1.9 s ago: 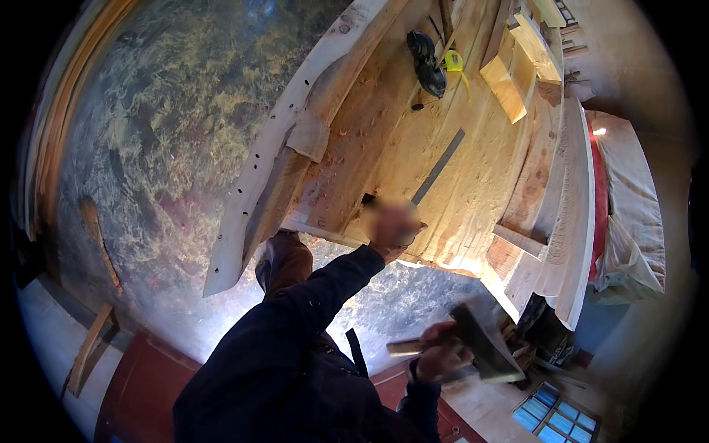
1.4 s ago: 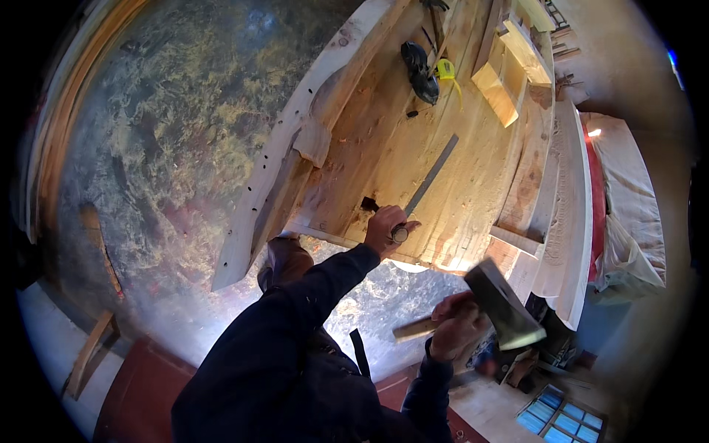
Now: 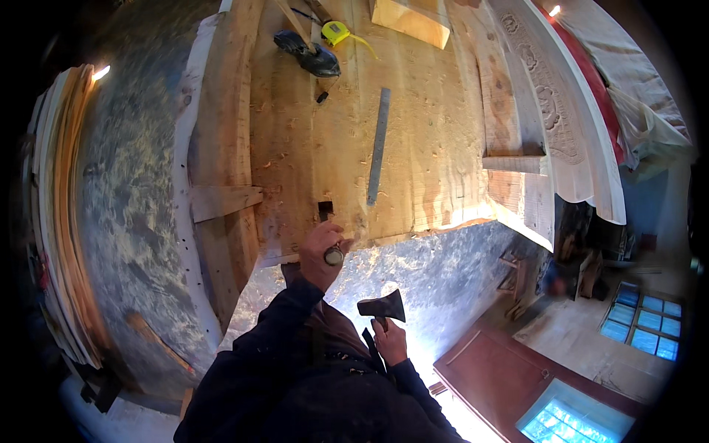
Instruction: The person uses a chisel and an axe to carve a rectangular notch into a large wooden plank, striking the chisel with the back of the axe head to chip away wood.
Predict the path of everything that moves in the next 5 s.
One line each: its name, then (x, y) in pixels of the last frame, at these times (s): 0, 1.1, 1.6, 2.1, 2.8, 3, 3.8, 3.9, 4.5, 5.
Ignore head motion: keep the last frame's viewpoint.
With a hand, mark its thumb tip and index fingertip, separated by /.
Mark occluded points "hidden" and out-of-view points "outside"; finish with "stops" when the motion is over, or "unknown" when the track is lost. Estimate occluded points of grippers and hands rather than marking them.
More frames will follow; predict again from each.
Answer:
wood-handled chisel: (332, 254) (344, 234) (342, 222) (341, 220) (365, 239) (326, 169) (294, 184) (298, 184) (355, 212) (362, 214)
short-handled axe: (381, 310) (385, 294) (378, 240) (392, 227) (417, 280) (409, 297) (383, 313) (382, 314) (502, 283) (448, 245)
left hand: (352, 242)/(342, 240) (361, 222)/(355, 219) (363, 209)/(350, 214) (362, 208)/(348, 217) (371, 215)/(361, 218) (343, 150)/(337, 162) (310, 164)/(301, 178) (320, 168)/(311, 184) (373, 198)/(357, 208) (381, 209)/(362, 213)
right hand: (373, 324)/(377, 325) (377, 304)/(381, 314) (373, 261)/(381, 250) (393, 246)/(395, 255) (401, 289)/(399, 296) (398, 304)/(397, 314) (377, 326)/(381, 334) (376, 327)/(379, 334) (469, 293)/(448, 284) (421, 252)/(411, 260)

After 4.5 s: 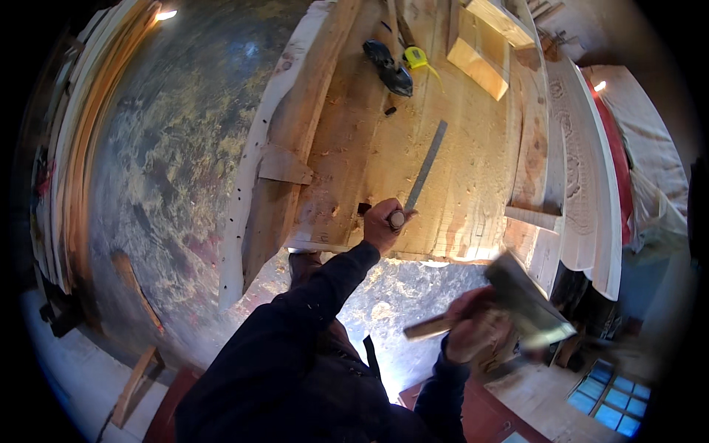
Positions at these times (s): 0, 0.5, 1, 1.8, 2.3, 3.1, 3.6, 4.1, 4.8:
wood-handled chisel: (394, 219) (400, 223) (393, 191) (303, 235) (331, 292) (333, 269) (346, 213) (357, 193) (370, 182)
short-handled axe: (516, 303) (476, 264) (416, 298) (357, 358) (332, 365) (341, 370) (337, 360) (329, 359) (329, 357)
left hand: (414, 211)/(398, 216) (418, 223)/(400, 222) (404, 200)/(392, 204) (339, 233)/(342, 207) (348, 315)/(353, 310) (348, 277)/(338, 267) (376, 190)/(362, 192) (371, 169)/(360, 175) (389, 177)/(379, 179)
right hand: (488, 307)/(470, 297) (452, 265)/(440, 271) (405, 305)/(399, 317) (348, 362)/(338, 371) (313, 368)/(314, 369) (320, 374)/(327, 370) (318, 373)/(319, 368) (307, 365)/(309, 361) (309, 366)/(309, 368)

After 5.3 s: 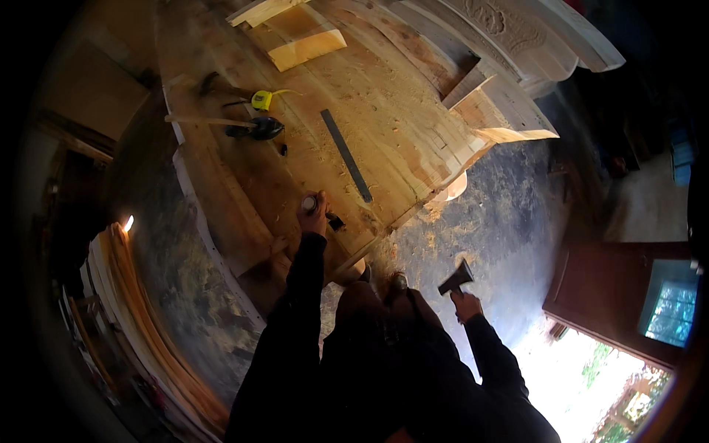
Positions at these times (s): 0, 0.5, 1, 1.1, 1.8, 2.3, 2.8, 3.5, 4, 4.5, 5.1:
wood-handled chisel: (311, 205) (318, 200) (317, 203) (316, 202) (305, 210) (310, 216) (310, 211) (308, 208) (307, 206) (306, 219) (312, 217)
short-handled axe: (456, 280) (332, 138) (295, 139) (301, 151) (438, 258) (407, 241) (315, 161) (308, 207) (437, 251) (419, 254) (401, 248)
left hand: (321, 192)/(319, 199) (330, 192)/(325, 199) (332, 192)/(327, 197) (331, 195)/(326, 199) (297, 184)/(301, 195) (316, 198)/(319, 210) (317, 200)/(315, 196) (333, 205)/(329, 205) (302, 177)/(301, 191) (310, 201)/(312, 209) (318, 200)/(320, 211)
right hand: (448, 296)/(455, 303) (328, 192)/(333, 182) (298, 185)/(309, 177) (299, 193)/(308, 184) (434, 275)/(439, 283) (405, 263)/(414, 261) (303, 216)/(311, 204) (326, 222)/(332, 210) (433, 270)/(440, 275) (419, 273)/(430, 277) (405, 268)/(413, 265)

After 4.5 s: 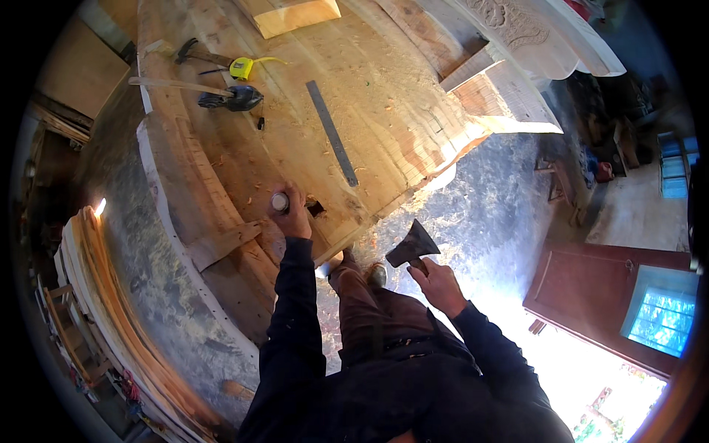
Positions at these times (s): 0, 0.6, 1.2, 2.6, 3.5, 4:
wood-handled chisel: (284, 203) (291, 200) (291, 201) (299, 191) (293, 207) (295, 205)
short-handled axe: (412, 247) (393, 240) (360, 185) (444, 269) (415, 260) (364, 211)
left hand: (290, 181)/(292, 191) (299, 180)/(301, 193) (303, 184)/(304, 187) (297, 137)/(288, 160) (301, 188)/(302, 196) (306, 189)/(308, 191)
right hand: (412, 269)/(422, 274) (397, 264)/(405, 260) (349, 225)/(350, 209) (440, 289)/(444, 293) (417, 279)/(427, 283) (367, 252)/(369, 237)

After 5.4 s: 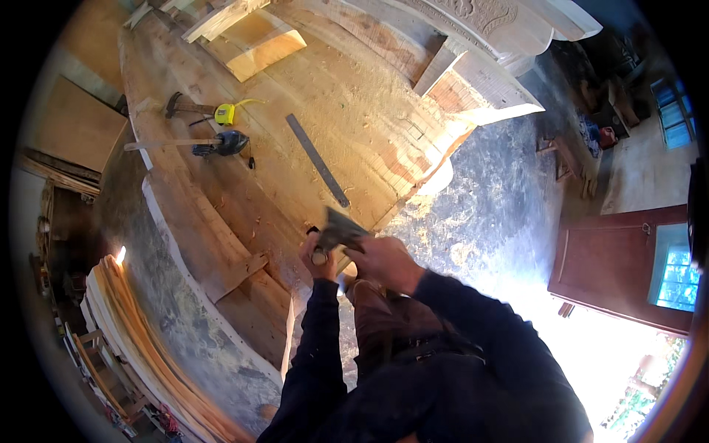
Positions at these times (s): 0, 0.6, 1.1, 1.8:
wood-handled chisel: (319, 255) (272, 216) (279, 239) (296, 239)
short-handled axe: (342, 231) (453, 275) (430, 266) (423, 278)
left hand: (324, 235)/(317, 235) (264, 183)/(262, 204) (273, 221)/(279, 234) (299, 221)/(303, 229)
right hand: (346, 252)/(354, 245) (450, 291)/(456, 298) (432, 287)/(440, 289) (427, 295)/(437, 295)

